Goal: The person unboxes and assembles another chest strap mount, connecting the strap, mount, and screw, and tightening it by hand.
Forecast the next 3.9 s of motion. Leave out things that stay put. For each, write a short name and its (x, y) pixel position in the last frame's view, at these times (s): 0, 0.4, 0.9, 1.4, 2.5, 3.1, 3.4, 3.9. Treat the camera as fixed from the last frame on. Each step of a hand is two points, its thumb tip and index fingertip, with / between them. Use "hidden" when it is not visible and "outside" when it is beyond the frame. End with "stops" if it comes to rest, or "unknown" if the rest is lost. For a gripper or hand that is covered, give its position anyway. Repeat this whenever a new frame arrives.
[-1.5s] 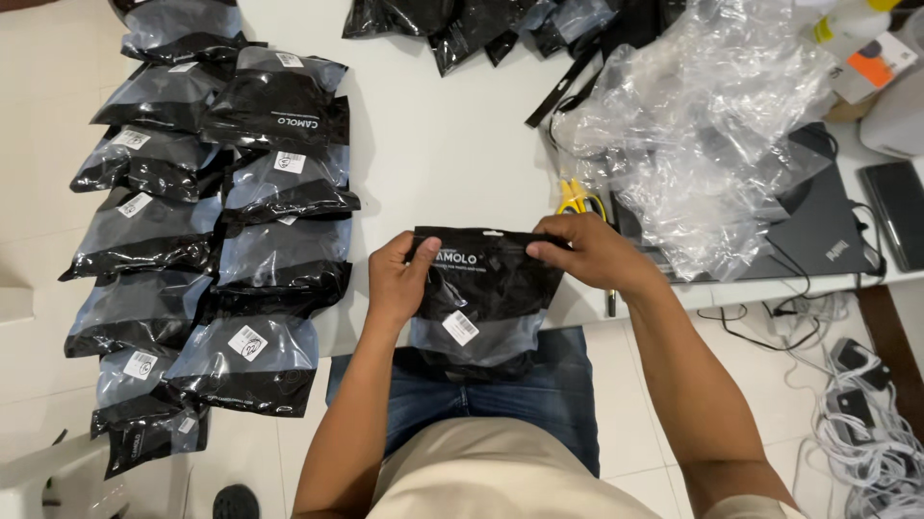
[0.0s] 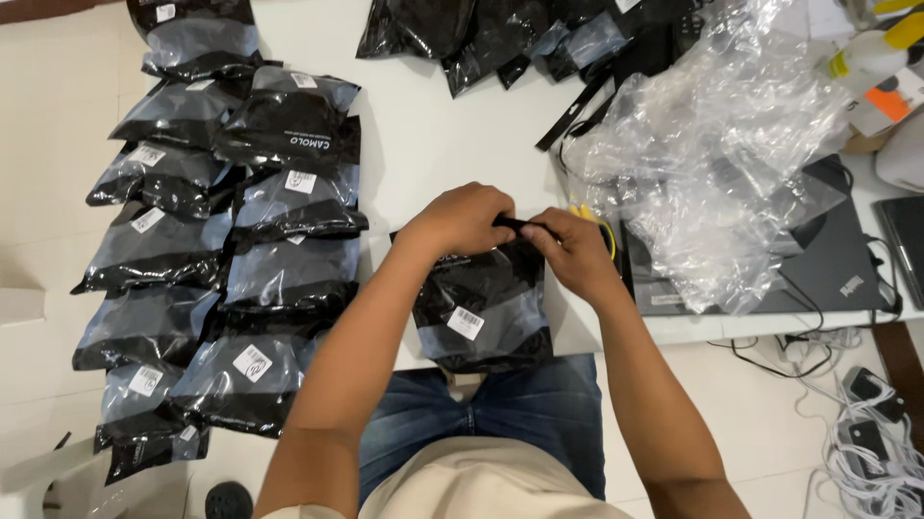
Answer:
black CAMOLO zip pouch: (479, 300) (489, 290) (494, 291) (497, 300) (465, 294) (467, 282) (463, 283) (465, 291)
black marker pen: (617, 320) (617, 320) (617, 320) (617, 320) (617, 320) (614, 303) (621, 312) (462, 208)
left hand: (507, 235)/(508, 226) (517, 228)/(523, 223) (505, 234)/(506, 234) (504, 247)/(497, 246) (445, 240)/(452, 207) (510, 288)/(472, 255) (514, 278)/(474, 246) (520, 295)/(477, 245)
right hand: (525, 229)/(524, 231) (532, 226)/(533, 236) (537, 240)/(539, 239) (540, 250)/(538, 264) (497, 242)/(500, 235) (612, 334)/(623, 331) (628, 360)/(640, 348) (474, 229)/(484, 224)

